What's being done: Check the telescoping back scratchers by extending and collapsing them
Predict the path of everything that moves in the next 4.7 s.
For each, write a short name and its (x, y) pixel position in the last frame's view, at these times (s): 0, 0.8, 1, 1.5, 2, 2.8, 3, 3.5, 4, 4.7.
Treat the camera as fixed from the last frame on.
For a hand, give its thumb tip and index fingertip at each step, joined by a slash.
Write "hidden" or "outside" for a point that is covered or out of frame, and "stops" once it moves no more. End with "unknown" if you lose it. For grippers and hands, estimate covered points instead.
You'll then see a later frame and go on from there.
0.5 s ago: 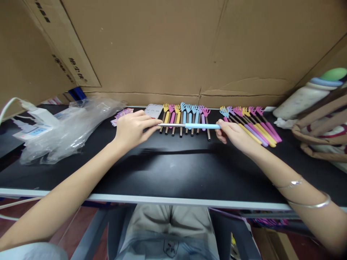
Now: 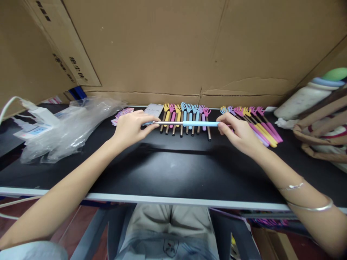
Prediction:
light blue telescoping back scratcher: (183, 123) (186, 125) (187, 125) (183, 125) (183, 127) (185, 130) (186, 128) (182, 127) (182, 130) (186, 128)
left hand: (158, 123)/(158, 122) (161, 125)/(162, 123) (162, 126)/(162, 124) (161, 126)/(160, 124) (160, 128)/(160, 126) (164, 130)/(165, 127) (165, 130)/(167, 127) (161, 127)/(164, 124) (163, 130)/(164, 127) (166, 128)/(167, 125)
right hand: (217, 124)/(219, 127) (222, 118)/(226, 133) (220, 118)/(223, 134) (215, 123)/(218, 132) (213, 126)/(214, 134) (216, 121)/(223, 139) (221, 118)/(220, 135) (215, 127)/(215, 134) (218, 124)/(220, 138) (226, 118)/(225, 134)

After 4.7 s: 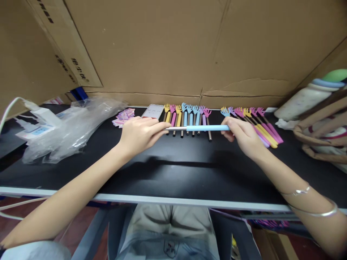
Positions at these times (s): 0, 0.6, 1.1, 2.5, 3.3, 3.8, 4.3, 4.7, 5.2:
light blue telescoping back scratcher: (187, 129) (181, 128) (182, 131) (178, 130) (180, 131) (181, 133) (181, 135) stops
left hand: (167, 128)/(168, 126) (163, 128)/(163, 125) (166, 131)/(165, 128) (165, 128)/(162, 127) (167, 131)/(163, 131) (167, 132)/(164, 132) (169, 135)/(163, 135) (170, 136)/(162, 136) (169, 135)/(161, 138)
right hand: (226, 119)/(226, 135) (215, 129)/(216, 137) (215, 128)/(222, 142) (211, 136)/(212, 140) (213, 133)/(215, 140) (211, 133)/(217, 143) (212, 134)/(218, 147) (211, 136)/(218, 146) (209, 139)/(215, 144)

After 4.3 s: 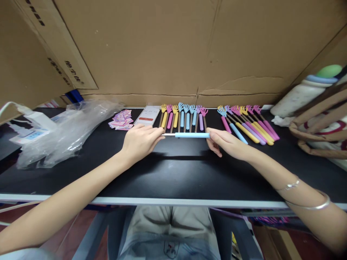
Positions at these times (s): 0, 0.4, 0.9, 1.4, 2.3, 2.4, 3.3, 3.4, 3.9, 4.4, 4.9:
left hand: (165, 135)/(160, 136) (166, 136)/(158, 137) (165, 135)/(157, 138) (167, 134)/(160, 135) (170, 135)/(165, 134) (171, 136)/(165, 134) (166, 132)/(164, 130) (163, 130)/(162, 128) stops
right hand: (208, 133)/(214, 146) (207, 135)/(214, 144) (205, 138)/(212, 143) (207, 134)/(212, 140) (205, 127)/(215, 144) (204, 127)/(215, 145) (204, 132)/(205, 135) (205, 130)/(207, 133) (206, 133)/(204, 135) (205, 135)/(204, 140) (204, 134)/(203, 139)

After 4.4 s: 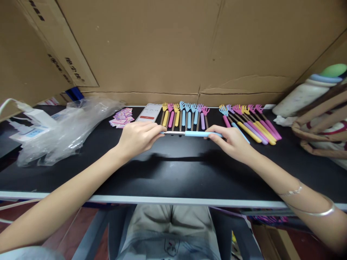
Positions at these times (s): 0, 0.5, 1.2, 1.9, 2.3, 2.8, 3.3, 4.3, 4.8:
light blue telescoping back scratcher: (184, 134) (183, 132) (186, 128) (188, 130) (188, 132) (188, 132) (188, 131) (186, 131) (188, 127)
left hand: (164, 132)/(162, 131) (164, 131)/(162, 129) (157, 126)/(159, 122) (156, 124)/(158, 121) (156, 123)/(159, 122) (158, 124)/(160, 126) (158, 120)/(160, 126) (154, 116)/(158, 124) (153, 113)/(156, 121)
right hand: (207, 134)/(205, 139) (206, 133)/(205, 138) (210, 129)/(211, 137) (211, 130)/(213, 136) (211, 131)/(213, 138) (212, 131)/(209, 133) (213, 130)/(208, 131) (212, 130)/(207, 132) (214, 125)/(211, 127)

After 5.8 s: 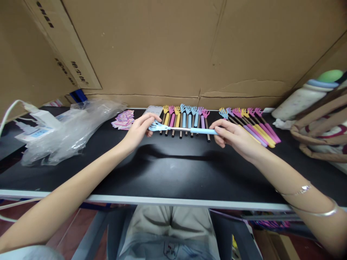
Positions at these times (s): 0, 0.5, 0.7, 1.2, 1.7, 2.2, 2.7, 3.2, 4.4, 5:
light blue telescoping back scratcher: (188, 130) (190, 132) (194, 137) (196, 137) (200, 143) (200, 143) (200, 142) (200, 142) (196, 143) (196, 144)
left hand: (157, 118)/(159, 123) (157, 123)/(163, 127) (160, 127)/(165, 130) (164, 132)/(168, 133) (169, 138)/(172, 139) (169, 139)/(172, 139) (169, 139)/(172, 138) (169, 139)/(172, 138) (175, 142)/(175, 139) (176, 142)/(176, 140)
right hand: (213, 128)/(211, 130) (210, 132)/(210, 135) (204, 138)/(214, 139) (207, 140)/(201, 137) (205, 145)/(208, 145) (205, 145)/(206, 143) (206, 144)/(205, 142) (206, 144)/(205, 142) (202, 143)/(199, 143) (202, 143)/(201, 146)

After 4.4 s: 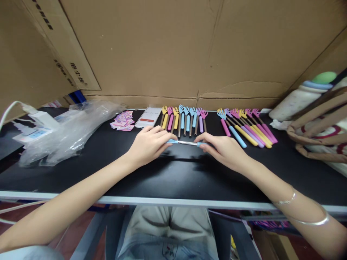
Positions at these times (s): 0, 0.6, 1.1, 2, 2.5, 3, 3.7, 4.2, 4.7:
right hand: (199, 144)/(197, 143) (200, 144)/(199, 146) (199, 145)/(196, 146) (191, 142)/(193, 141) (190, 145)/(191, 144) (190, 146)/(191, 145) (190, 144)/(191, 143) (191, 144)/(191, 143) (190, 147)/(190, 144)

